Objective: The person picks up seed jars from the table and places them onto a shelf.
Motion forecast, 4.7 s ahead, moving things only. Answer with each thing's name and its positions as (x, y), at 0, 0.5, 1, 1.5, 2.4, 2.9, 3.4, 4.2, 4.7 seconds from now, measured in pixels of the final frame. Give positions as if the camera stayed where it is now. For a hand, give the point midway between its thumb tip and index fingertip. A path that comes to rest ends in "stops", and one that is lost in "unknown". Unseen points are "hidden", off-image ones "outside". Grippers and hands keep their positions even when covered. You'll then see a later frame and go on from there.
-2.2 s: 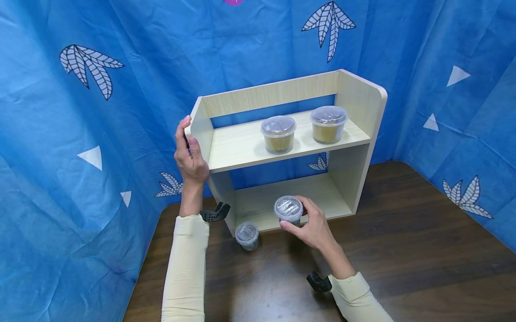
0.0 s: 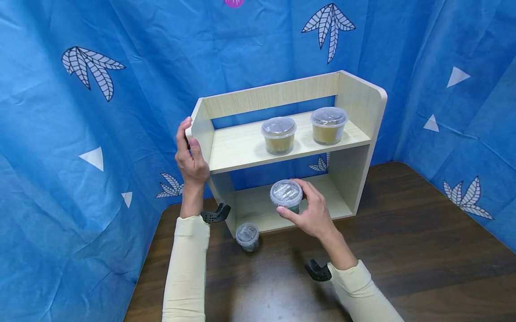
small clear lidded jar of dark seeds: (287, 198) (284, 199) (282, 192) (278, 185) (269, 174) (263, 168) (257, 162) (245, 155) (239, 154)
right hand: (284, 197) (283, 195) (282, 188) (279, 182) (271, 171) (265, 164) (259, 158) (246, 151) (239, 150)

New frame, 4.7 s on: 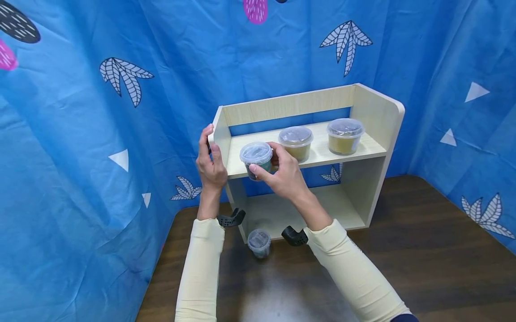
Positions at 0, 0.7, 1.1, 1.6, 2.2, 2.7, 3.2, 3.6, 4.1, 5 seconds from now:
small clear lidded jar of dark seeds: (257, 159) (283, 180) (294, 186) (301, 188) (310, 190) (317, 191) (323, 193) (327, 195) (328, 199) (327, 207)
right hand: (258, 156) (284, 177) (294, 183) (303, 187) (311, 188) (319, 190) (326, 192) (331, 195) (332, 198) (331, 208)

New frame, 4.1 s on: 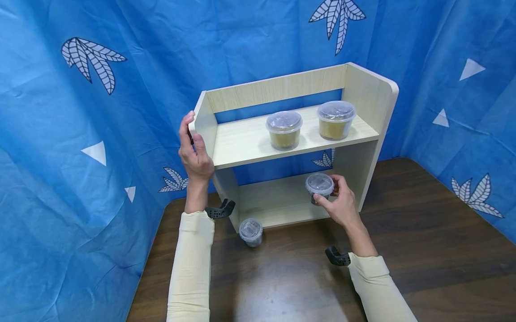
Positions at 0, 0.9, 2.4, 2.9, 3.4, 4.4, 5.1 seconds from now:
small clear lidded jar of dark seeds: (319, 188) (319, 196) (317, 201) stops
right hand: (323, 187) (323, 196) (322, 201) (322, 200) (327, 188) (295, 200) (278, 216)

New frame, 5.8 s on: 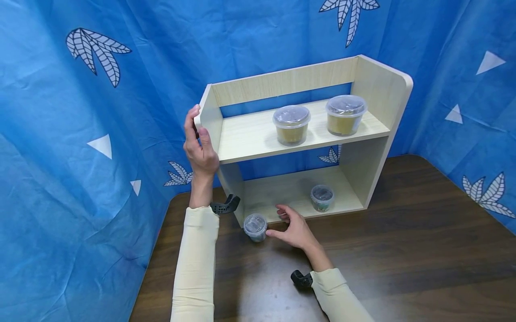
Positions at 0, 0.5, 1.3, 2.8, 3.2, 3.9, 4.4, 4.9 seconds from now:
small clear lidded jar of dark seeds: (256, 227) (256, 227) (256, 227) (258, 226) (264, 220) (275, 208) (281, 205) (285, 202)
right hand: (272, 220) (265, 224) (257, 228) (258, 228) (264, 221) (277, 210) (282, 207) (287, 204)

